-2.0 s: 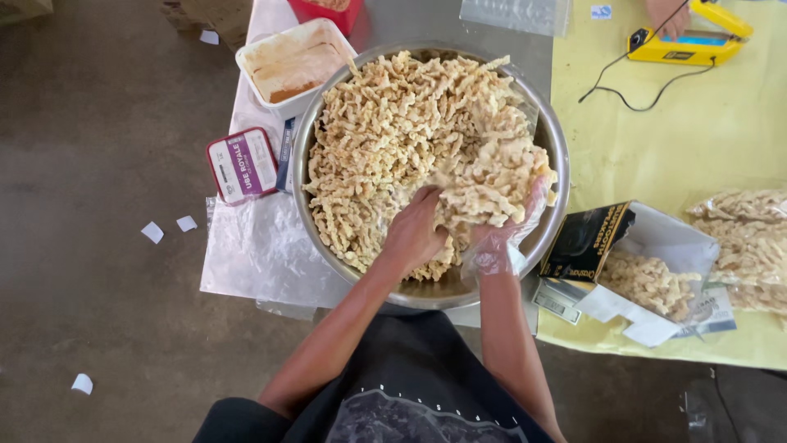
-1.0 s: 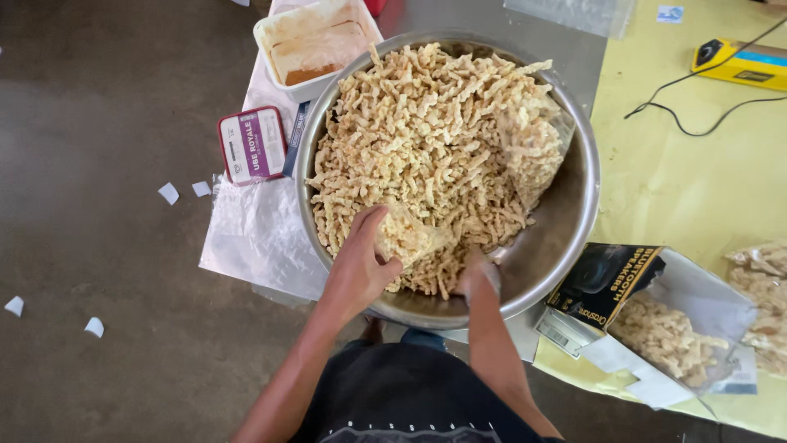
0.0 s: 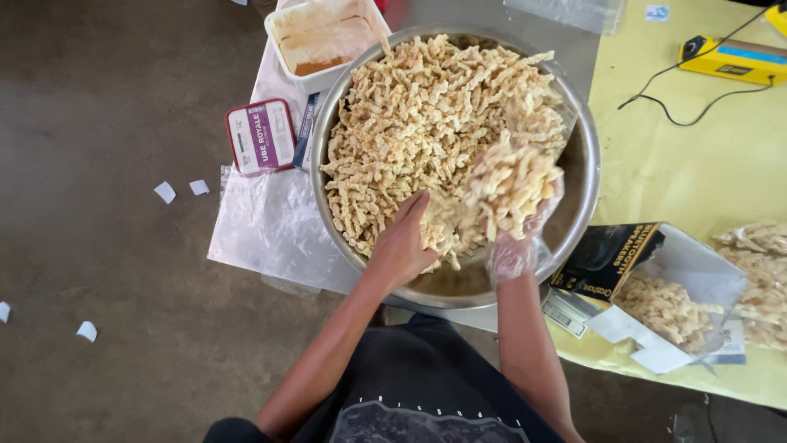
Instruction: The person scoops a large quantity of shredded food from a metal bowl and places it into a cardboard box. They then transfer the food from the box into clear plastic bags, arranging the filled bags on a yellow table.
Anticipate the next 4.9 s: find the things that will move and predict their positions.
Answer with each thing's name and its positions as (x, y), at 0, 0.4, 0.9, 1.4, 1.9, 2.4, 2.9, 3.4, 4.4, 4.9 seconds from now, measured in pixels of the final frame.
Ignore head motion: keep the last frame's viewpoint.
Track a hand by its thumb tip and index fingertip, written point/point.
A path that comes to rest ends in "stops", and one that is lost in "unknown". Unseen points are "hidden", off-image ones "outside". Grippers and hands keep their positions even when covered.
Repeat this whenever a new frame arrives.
clear plastic bag of snack strips: (446, 226) (458, 222) (438, 222) (413, 241) (450, 222) (459, 219) (458, 223) (558, 189) (534, 170) (534, 170)
clear plastic bag of snack strips: hidden hidden hidden hidden hidden hidden hidden hidden (269, 213) (258, 250)
left hand: (430, 258)/(420, 191) (452, 252)/(434, 197) (439, 236)/(420, 178) (407, 253)/(386, 198) (438, 247)/(420, 184) (449, 250)/(427, 193) (446, 233)/(441, 190) (570, 210)/(574, 150) (266, 211)/(263, 212) (260, 248)/(265, 254)
right hand: (538, 181)/(508, 163) (530, 188)/(509, 164) (509, 189)/(502, 195) (464, 207)/(441, 196) (549, 170)/(515, 150) (494, 198)/(484, 169) (506, 203)/(510, 191) (449, 260)/(459, 236) (453, 262)/(453, 263) (415, 248)/(415, 243)

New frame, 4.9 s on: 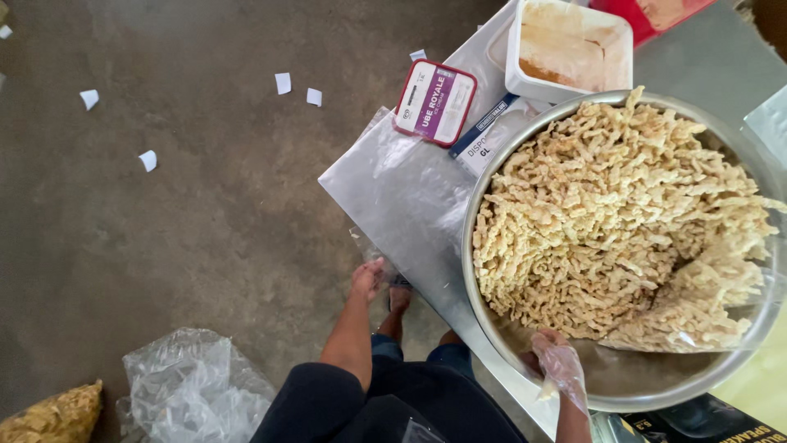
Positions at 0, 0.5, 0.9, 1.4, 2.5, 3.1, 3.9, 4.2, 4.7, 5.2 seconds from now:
clear plastic bag of snack strips: (384, 240) (413, 216) (510, 284) (620, 300) (719, 371) (694, 337) (643, 360) (653, 362) (654, 363) (613, 357)
left hand: (388, 242)/(386, 247) (402, 226)/(401, 242) (541, 267)/(519, 265) (644, 320)/(644, 313) (683, 408)/(699, 343) (662, 361)/(673, 295) (622, 383)/(632, 315) (620, 384)/(635, 310) (626, 393)/(639, 311) (587, 377)/(600, 310)
right hand: (534, 328)/(531, 320) (579, 320)/(554, 311) (603, 330)/(587, 301) (663, 328)/(635, 295) (762, 418)/outside (586, 328)/(558, 295) (637, 332)/(618, 304) outside/(745, 344) (732, 426)/(738, 366) (610, 340)/(588, 320)

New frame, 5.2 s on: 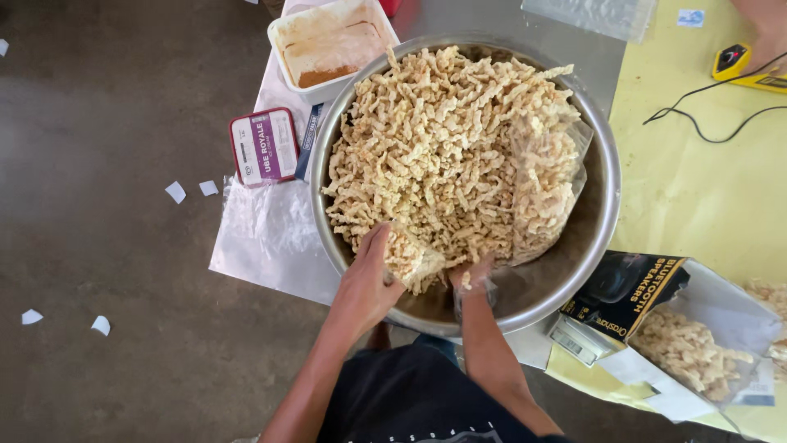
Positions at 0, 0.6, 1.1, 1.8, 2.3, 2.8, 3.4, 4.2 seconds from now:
clear plastic bag of snack strips: (412, 257) (408, 256) (452, 244) (428, 244) (412, 260) (445, 255) (406, 270) (419, 266)
left hand: (397, 286)/(383, 225) (402, 288)/(374, 223) (445, 281)/(421, 205) (410, 267)/(403, 210) (405, 289)/(382, 230) (431, 293)/(406, 225) (388, 278)/(384, 232) (398, 272)/(398, 229)
right hand: (482, 238)/(468, 230) (480, 218)/(462, 208) (539, 210)/(510, 181) (489, 236)/(488, 227) (481, 216)/(461, 204) (498, 224)/(489, 209) (481, 258)/(483, 253) (739, 364)/(763, 357)

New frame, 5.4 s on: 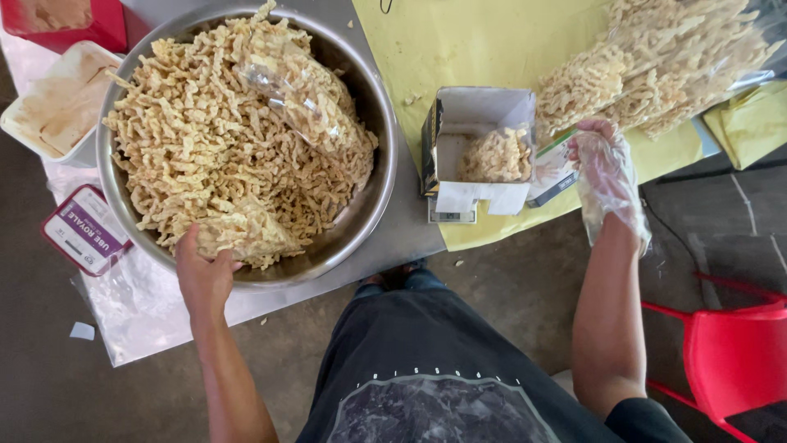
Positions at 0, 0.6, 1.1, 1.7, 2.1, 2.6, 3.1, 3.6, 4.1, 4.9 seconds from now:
clear plastic bag of snack strips: (248, 234) (246, 242) (263, 261) (254, 244) (237, 234) (282, 173) (510, 100) (505, 147) (500, 135) (482, 139)
clear plastic bag of snack strips: (497, 156) (497, 156) (497, 156) (497, 156) (497, 156) (492, 160) (646, 77) (587, 87) (575, 92) (575, 92)
left hand: (225, 254)/(196, 225) (221, 258)/(193, 230) (231, 295)/(197, 268) (223, 269)/(196, 240) (218, 253)/(189, 216) (281, 197)/(247, 140) (538, 98)/(545, 2) (524, 143)/(523, 98) (516, 132)/(513, 97) (509, 174)/(525, 154)
right hand: (579, 136)/(574, 125) (524, 138)/(513, 135) (339, 222)/(330, 200) (329, 190)/(339, 184) (520, 150)/(530, 158) (509, 159)/(518, 159) (756, 29)/(765, 31) (616, 90)/(622, 78) (631, 81)/(645, 67) (542, 170)/(545, 161)

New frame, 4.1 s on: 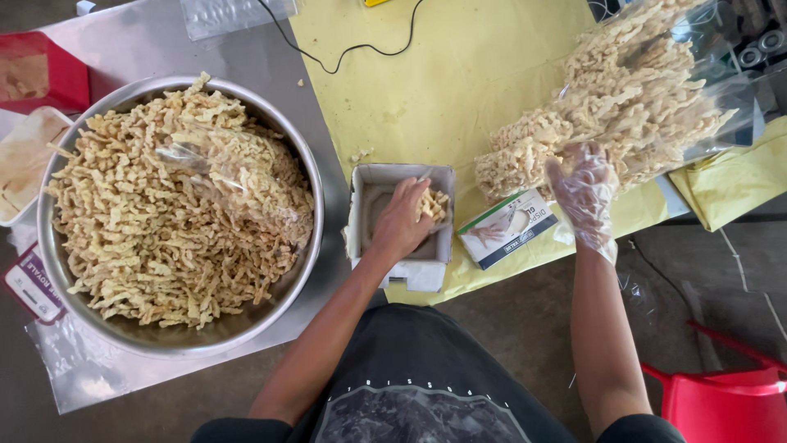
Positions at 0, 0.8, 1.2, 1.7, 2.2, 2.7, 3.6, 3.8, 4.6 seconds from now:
clear plastic bag of snack strips: (430, 206) (414, 207) stops
left hand: (427, 216)/(424, 180) (330, 317)/(345, 300) (184, 378)/(194, 360) (117, 371)/(128, 351) outside (121, 399)/(127, 383) (217, 317)/(223, 303) (216, 317)/(223, 303) (332, 258)/(337, 235)
right hand: (550, 166)/(564, 152) (442, 262)/(450, 251) (416, 268)/(427, 257) (351, 248)/(356, 239) (275, 277)/(275, 269) (262, 267)/(266, 247) (423, 164)/(413, 160) (420, 159)/(419, 153) (466, 248)/(474, 241)

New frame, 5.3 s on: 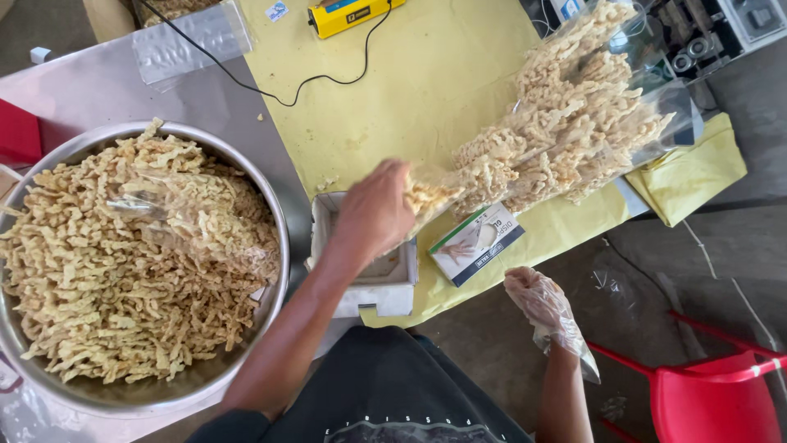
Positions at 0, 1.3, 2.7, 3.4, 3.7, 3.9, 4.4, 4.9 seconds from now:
clear plastic bag of snack strips: (203, 224) (203, 224) (203, 224) (203, 224) (203, 224) (203, 224) (207, 196) (224, 215)
clear plastic bag of snack strips: (418, 199) (441, 152) (450, 158) (463, 155) (460, 159) stops
clear plastic bag of snack strips: (489, 164) (489, 164) (483, 184) (488, 186) stops
left hand: (398, 203)/(400, 166) (457, 149)/(476, 139) (448, 151)/(459, 133) (457, 147)/(474, 130) (470, 145)/(483, 135) (474, 137)/(480, 118) (213, 198)/(207, 190) (198, 242)/(197, 217)
right hand: (506, 280)/(507, 278) (525, 214)/(549, 207) (488, 184)/(498, 176) (509, 183)/(523, 179) (512, 184)/(530, 178) (517, 187)/(537, 181) (478, 225)/(493, 215) (416, 252)/(428, 238)

